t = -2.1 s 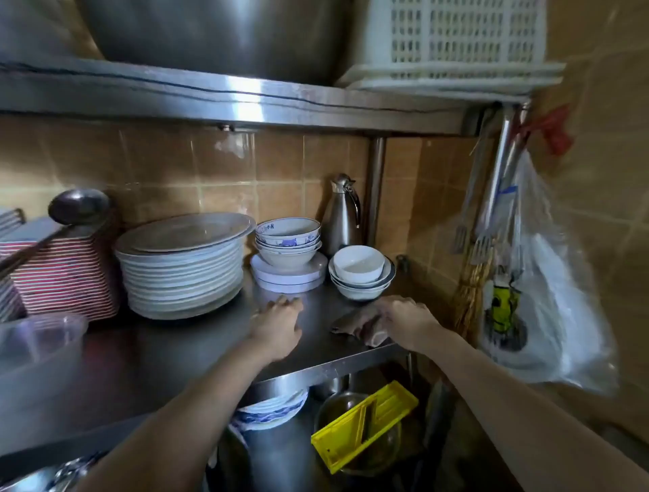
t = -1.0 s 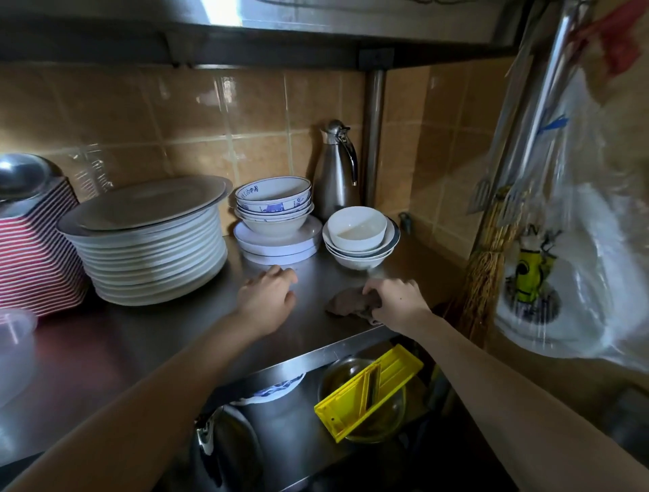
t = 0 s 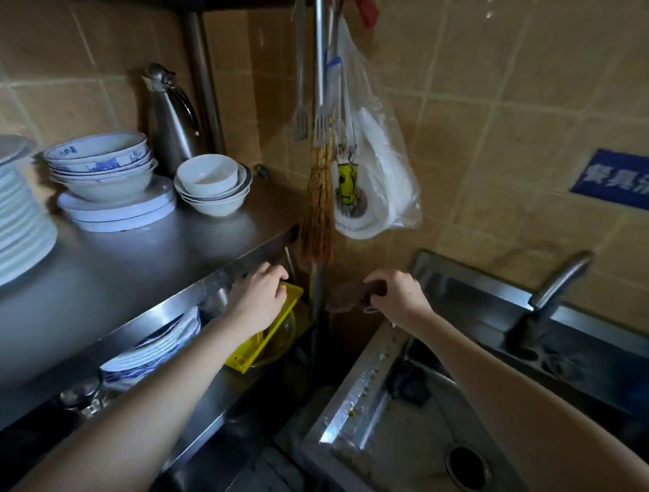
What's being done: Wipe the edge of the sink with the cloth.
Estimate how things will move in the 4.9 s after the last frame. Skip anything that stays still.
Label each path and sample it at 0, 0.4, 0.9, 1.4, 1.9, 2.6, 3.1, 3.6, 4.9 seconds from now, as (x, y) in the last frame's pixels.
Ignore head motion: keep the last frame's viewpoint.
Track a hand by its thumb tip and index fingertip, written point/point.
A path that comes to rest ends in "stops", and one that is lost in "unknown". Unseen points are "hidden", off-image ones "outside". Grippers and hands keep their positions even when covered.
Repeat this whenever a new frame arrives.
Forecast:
brown cloth: (353, 295) (369, 357) (347, 417) (332, 428) (343, 402) (352, 395) (352, 399) (378, 353) (395, 326)
left hand: (284, 283)/(285, 275) (293, 346)/(295, 337) (288, 404)/(292, 394) (284, 413)/(290, 401) (296, 397)/(303, 389) (298, 397)/(302, 389) (320, 424)/(312, 411) (337, 414)/(332, 387) (378, 384)/(362, 352)
right hand: (374, 298)/(362, 283) (391, 363)/(380, 345) (366, 426)/(357, 405) (346, 440)/(337, 421) (358, 409)/(350, 393) (368, 403)/(359, 394) (352, 413)/(351, 388) (385, 361)/(379, 343) (398, 330)/(395, 319)

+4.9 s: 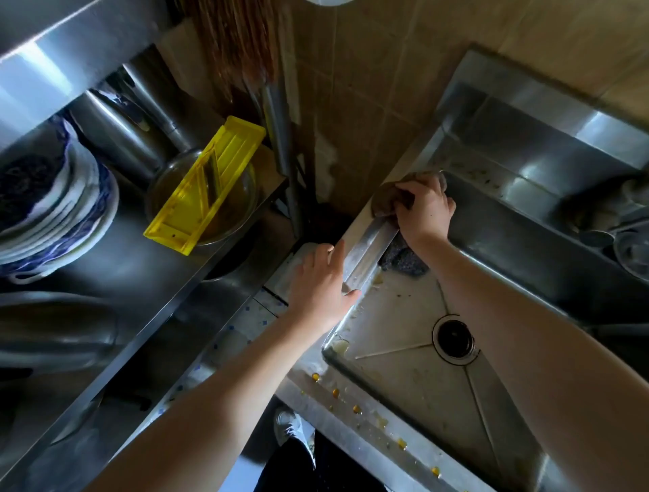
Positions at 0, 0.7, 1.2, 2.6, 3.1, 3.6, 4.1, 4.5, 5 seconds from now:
brown cloth: (398, 197) (397, 202) (418, 168) (478, 179) (505, 179) (490, 171) (493, 164) (502, 175) (413, 164)
left hand: (360, 286)/(340, 240) (368, 277)/(353, 230) (386, 245)/(376, 197) (408, 225)/(410, 176) (407, 223)/(413, 178) (403, 225)/(404, 180) (398, 225)/(396, 182) (388, 224)/(387, 185) (356, 239)/(349, 205)
right hand: (400, 203)/(398, 184) (396, 216)/(393, 198) (427, 179)/(418, 162) (489, 185)/(488, 166) (499, 201)/(512, 178) (471, 196)/(484, 174) (477, 192)/(491, 176) (490, 199)/(508, 171) (423, 196)/(413, 168)

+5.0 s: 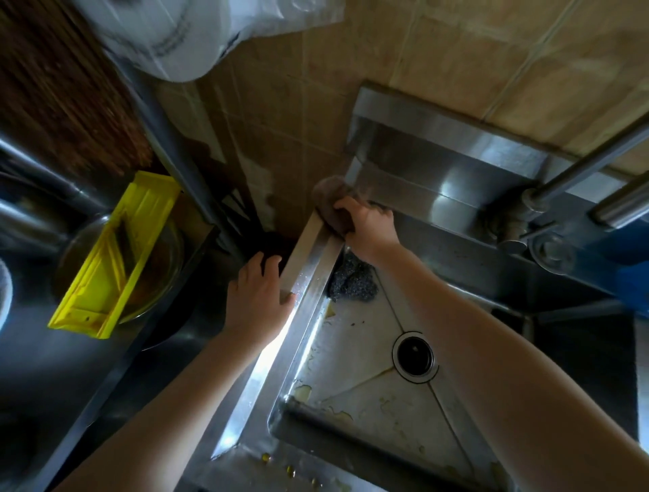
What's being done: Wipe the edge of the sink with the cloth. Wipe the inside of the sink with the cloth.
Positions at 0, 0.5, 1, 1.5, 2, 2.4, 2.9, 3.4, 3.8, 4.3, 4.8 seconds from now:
brown cloth: (334, 201) (299, 275) (280, 322) (255, 383) (257, 455) (291, 490) (279, 491) outside (346, 490) (328, 483) outside
left hand: (288, 290)/(276, 255) (258, 344)/(246, 307) (250, 400)/(231, 352) (226, 462)/(212, 415) (196, 482)/(192, 428) (215, 481)/(220, 430) (226, 474)/(232, 427) outside/(266, 429) outside/(248, 423) outside/(258, 432) outside/(335, 463)
right hand: (350, 230)/(335, 204) (321, 305)/(301, 278) (306, 354)/(281, 329) (290, 400)/(261, 387) (279, 467)/(253, 446) outside/(292, 462) outside/(277, 461) outside outside/(340, 483) outside/(325, 484) outside

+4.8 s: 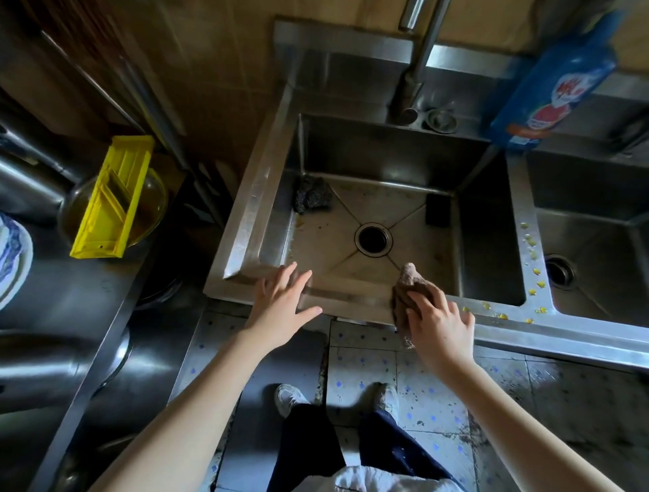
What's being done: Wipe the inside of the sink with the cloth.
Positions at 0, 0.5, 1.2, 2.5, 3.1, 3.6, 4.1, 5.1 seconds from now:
brown cloth: (409, 296) (393, 285) (437, 296) (419, 289) (340, 272) (300, 265) (352, 277) (507, 304)
left hand: (321, 304)/(309, 265) (340, 307)/(328, 268) (342, 304)/(326, 271) (327, 294)/(312, 261) (284, 297)/(269, 262) (255, 299)/(241, 265) (299, 299)/(285, 265) (424, 303)/(398, 272)
right hand: (412, 309)/(410, 293) (388, 306)/(385, 292) (438, 310)/(434, 297) (414, 304)/(414, 294) (336, 296)/(336, 283) (290, 288)/(291, 271) (353, 293)/(350, 281) (515, 321)/(502, 309)

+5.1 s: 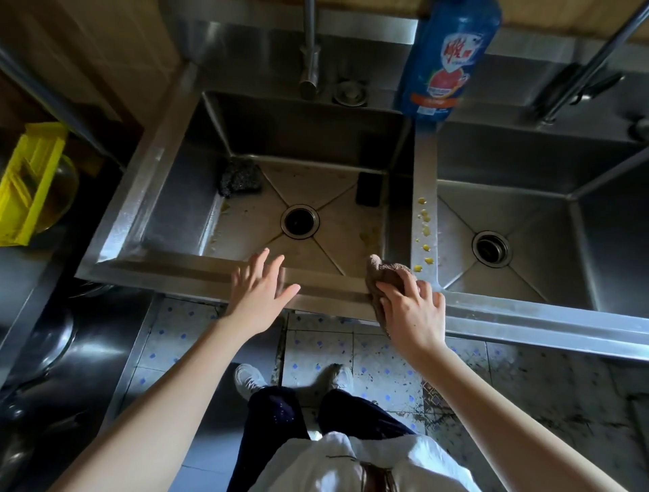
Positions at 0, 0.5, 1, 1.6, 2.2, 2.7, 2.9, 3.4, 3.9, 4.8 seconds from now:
brown cloth: (383, 281) (385, 277) (351, 272) (407, 274) (411, 239) (403, 249) (400, 250) (400, 186) (402, 143) (406, 145)
left hand: (297, 282)/(280, 252) (288, 288)/(270, 250) (286, 287)/(274, 252) (350, 288)/(333, 272) (374, 298)/(350, 274) (370, 297)/(350, 277) (378, 289)/(358, 271) (413, 257)/(381, 244) (411, 256)/(382, 243) (407, 262)/(379, 251)
right hand: (387, 298)/(381, 286) (383, 299)/(377, 285) (345, 296)/(342, 284) (429, 315)/(410, 295) (438, 254)/(411, 249) (428, 265)/(404, 262) (432, 260)/(407, 260) (431, 192)/(410, 191) (427, 148)/(411, 149) (429, 144)/(412, 147)

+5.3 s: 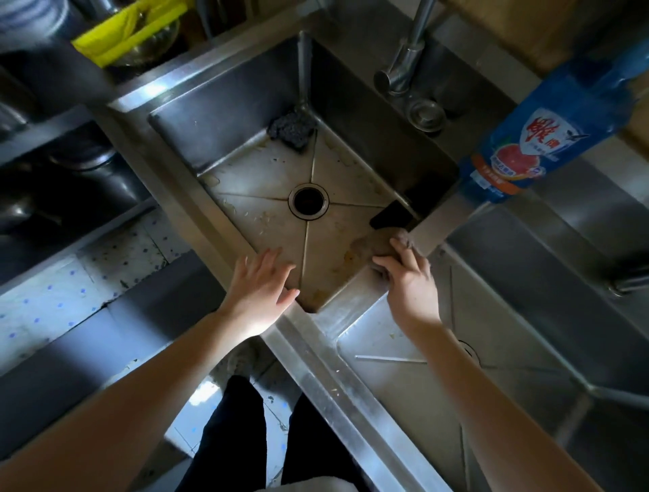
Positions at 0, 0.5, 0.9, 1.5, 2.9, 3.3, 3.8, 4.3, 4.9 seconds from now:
brown cloth: (378, 248) (341, 279) (297, 278) (283, 267) (326, 304) (381, 237) (363, 251) (307, 289) (273, 261)
left hand: (295, 290)/(288, 267) (234, 239)/(240, 222) (198, 208)/(208, 193) (226, 230)/(237, 209) (250, 251)/(243, 247) (254, 248)/(245, 246) (249, 248)/(245, 249) (233, 229)/(235, 219) (189, 169)/(197, 176)
right hand: (397, 279)/(376, 259) (340, 319)/(333, 290) (296, 303)/(297, 282) (286, 277)/(284, 266) (330, 299)/(318, 306) (390, 235)/(391, 238) (369, 248)/(372, 253) (323, 284)/(316, 287) (285, 256)/(277, 263)

